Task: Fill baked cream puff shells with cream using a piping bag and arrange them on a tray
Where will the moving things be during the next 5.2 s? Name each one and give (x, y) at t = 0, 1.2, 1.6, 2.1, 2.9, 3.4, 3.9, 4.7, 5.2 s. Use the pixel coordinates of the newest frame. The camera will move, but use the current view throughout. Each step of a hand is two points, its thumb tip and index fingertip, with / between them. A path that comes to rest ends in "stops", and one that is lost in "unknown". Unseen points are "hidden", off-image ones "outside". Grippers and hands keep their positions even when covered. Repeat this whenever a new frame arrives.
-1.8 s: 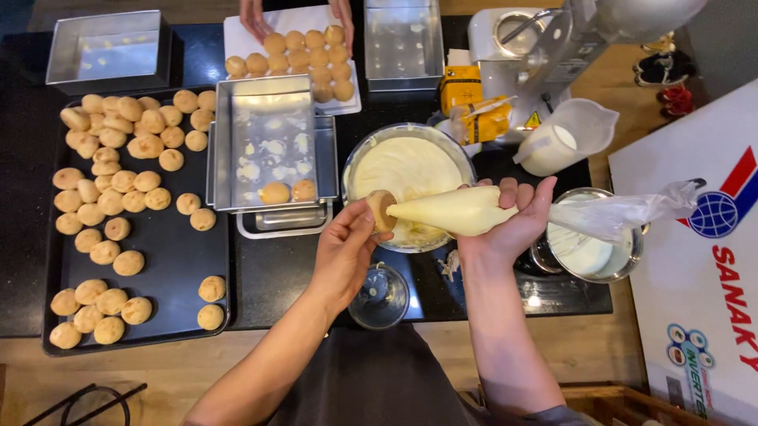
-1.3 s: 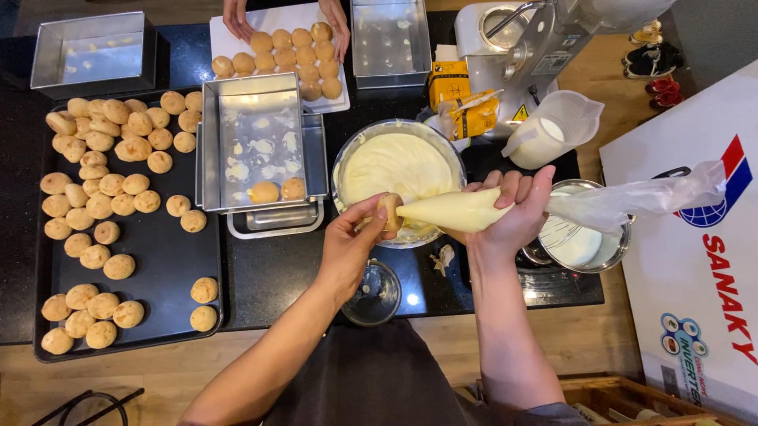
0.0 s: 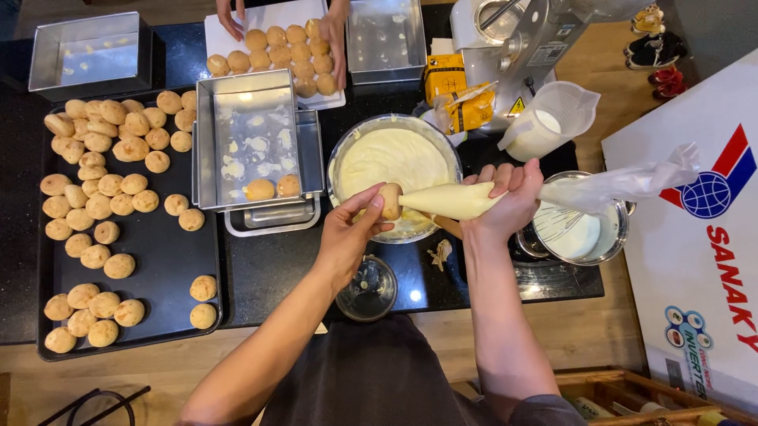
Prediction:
piping bag of cream: (488, 199) (515, 209) (514, 209) (490, 196) (512, 185) (493, 180) (463, 197) (490, 204) (490, 199)
cream puff shell: (390, 201) (397, 236) (348, 220) (269, 167) (292, 187) (292, 187) (292, 187) hidden hidden
cream puff shell: (204, 288) (204, 288) (204, 288) (204, 288) (204, 288) (202, 285) (331, 210) (390, 196) (396, 191)
left hand: (379, 200)/(386, 186) (398, 255)/(406, 225) (352, 239)/(358, 211) (276, 180)/(263, 156) (189, 285)/(170, 274) (201, 286)/(198, 285) (318, 216)/(319, 194) (386, 210)/(386, 183) (393, 200)/(391, 177)
right hand: (538, 159)/(514, 196) (570, 183)/(544, 210) (576, 186)/(552, 207) (550, 167)/(527, 197) (556, 169)/(544, 188) (547, 154)/(528, 162) (512, 160)/(494, 192) (553, 161)/(520, 200) (550, 156)/(523, 195)

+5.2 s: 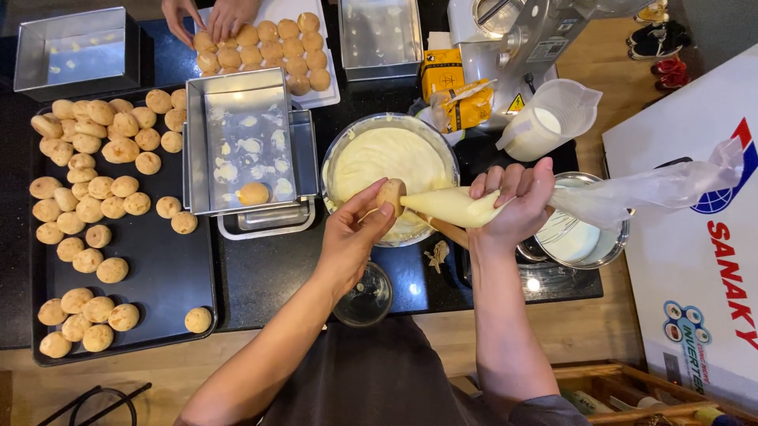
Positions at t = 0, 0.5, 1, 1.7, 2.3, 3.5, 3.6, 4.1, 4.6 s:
piping bag of cream: (488, 206) (489, 203) (515, 211) (524, 215) (488, 207) (517, 230) (521, 230) (512, 219) (516, 197)
cream puff shell: (391, 196) (392, 194) (397, 207) (276, 174) (375, 195) (397, 240) (396, 250) (336, 218) (280, 189)
left hand: (388, 207)/(386, 182) (389, 202)/(388, 180) (403, 214)/(397, 195) (283, 183)/(274, 160) (364, 200)/(373, 178) (401, 254)/(405, 235) (395, 263)/(400, 241) (286, 175)/(273, 173) (175, 251)/(166, 249)
right hand: (550, 162)/(522, 202) (556, 164)/(524, 199) (575, 186)/(545, 209) (588, 190)/(558, 215) (551, 166)/(518, 203) (587, 201)/(554, 229) (585, 200)/(554, 228) (582, 184)/(551, 219) (575, 174)/(552, 199)

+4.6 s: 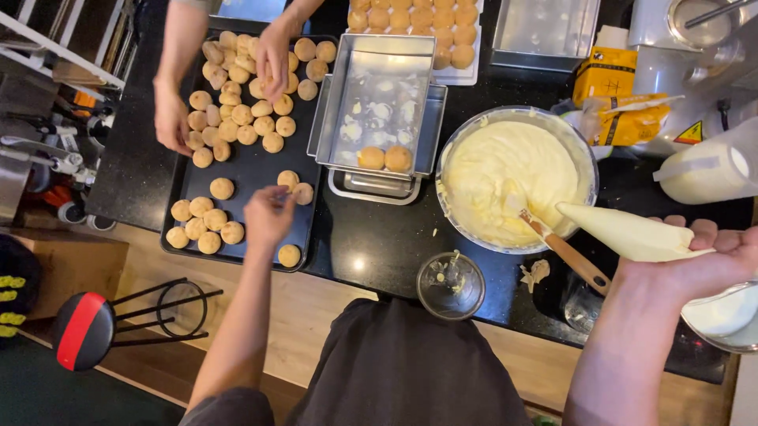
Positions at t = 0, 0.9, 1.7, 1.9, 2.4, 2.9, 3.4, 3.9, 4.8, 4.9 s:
piping bag of cream: (666, 241) (632, 226) (610, 227) (629, 240) (629, 243) (633, 245) (638, 251) (663, 273) (647, 246) (652, 251)
cream puff shell: (302, 193) (287, 202) (483, 196) (497, 204) (514, 207) (519, 204) (530, 211) (520, 247) (507, 240) (507, 246)
left hand: (292, 191)/(285, 187) (298, 205)/(291, 204) (457, 194)/(475, 190) (471, 199)/(487, 186) (492, 203)/(502, 185) (502, 204)/(509, 185) (520, 223)/(521, 196) (503, 259)/(525, 237) (498, 254)/(518, 227) (497, 260)/(521, 237)
right hand: outside/(718, 258) (717, 206)/(681, 225) (741, 204)/(664, 233) outside/(684, 244) (745, 198)/(674, 242) (740, 200)/(671, 244) (753, 234)/(693, 253) outside/(720, 279) outside/(708, 251) outside/(711, 256)

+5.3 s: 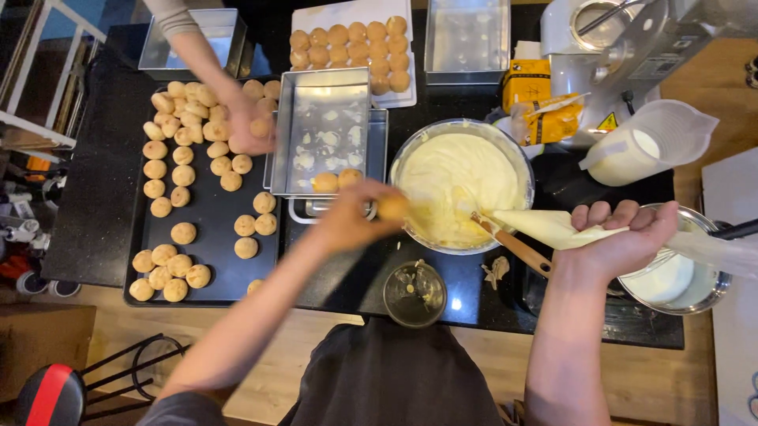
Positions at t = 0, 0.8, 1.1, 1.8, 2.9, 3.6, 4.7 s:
piping bag of cream: (586, 231) (558, 201) (455, 141) (499, 138) (525, 292) (525, 218) (558, 216)
cream puff shell: (392, 208) (298, 183) hidden hidden hidden hidden hidden
cream puff shell: (246, 247) (246, 247) (246, 247) (246, 247) (250, 243) (349, 228) (451, 208)
left hand: (400, 228)/(401, 200) (333, 172)/(331, 143) (497, 131)/(494, 96) (525, 105)/(569, 91) (256, 244)/(241, 242) (335, 232)/(344, 223) (450, 229)/(447, 194)
right hand: (679, 205)/(637, 229) (595, 147)/(581, 168) (452, 168)/(455, 162) (464, 146)/(489, 115) (534, 263)/(491, 256) (587, 199)/(534, 218) (600, 174)/(562, 221)

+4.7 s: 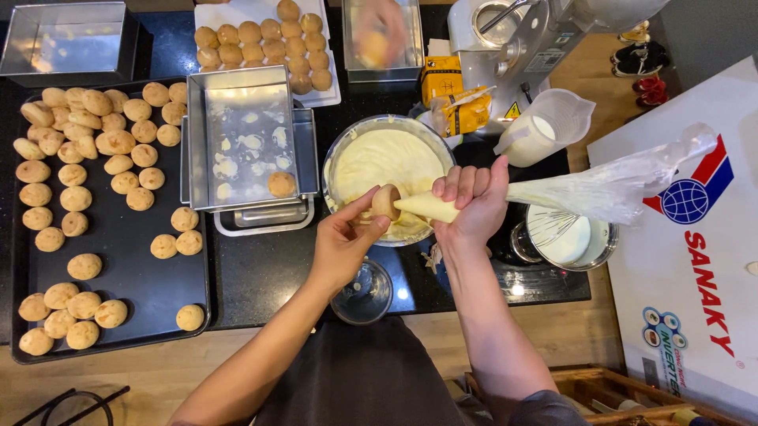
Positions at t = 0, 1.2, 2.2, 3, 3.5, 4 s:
piping bag of cream: (480, 199) (471, 185) (479, 188) (512, 207) (507, 206) (500, 204)
cream puff shell: (385, 202) (386, 197) (394, 197) (407, 242) (400, 232) (253, 173)
left hand: (386, 223)/(380, 189) (386, 211)/(382, 187) (392, 202)/(393, 195) (401, 257)/(407, 233) (399, 251)/(403, 224) (274, 183)/(254, 167)
right hand: (510, 158)/(484, 203) (490, 144)/(474, 191) (495, 152)/(484, 191) (531, 174)/(515, 210) (527, 173)/(511, 209) (527, 170)/(511, 204)

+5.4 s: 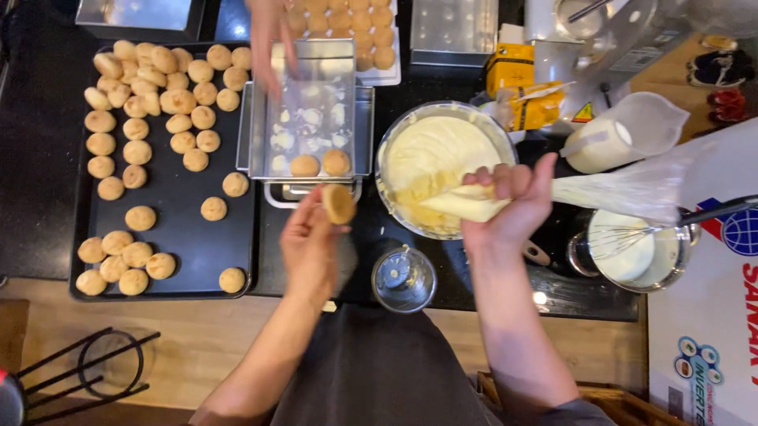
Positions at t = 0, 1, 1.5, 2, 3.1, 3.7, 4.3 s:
piping bag of cream: (519, 198) (557, 204) (553, 196) (545, 190) (581, 211) (590, 218) (581, 218)
cream puff shell: (338, 204) (453, 200) (457, 197) (457, 197) (465, 216) (455, 218) (400, 194)
left hand: (322, 210)/(321, 190) (447, 219)/(445, 189) (453, 215)/(447, 189) (455, 213)/(447, 188) (459, 235)/(465, 201) (454, 231)/(456, 209) (400, 213)/(401, 183)
right hand: (561, 162)/(521, 204) (597, 161)/(559, 212) (588, 151)/(560, 199) (576, 144)/(550, 187) (626, 177)/(588, 213) (635, 181)/(598, 218) (622, 182)/(591, 223)

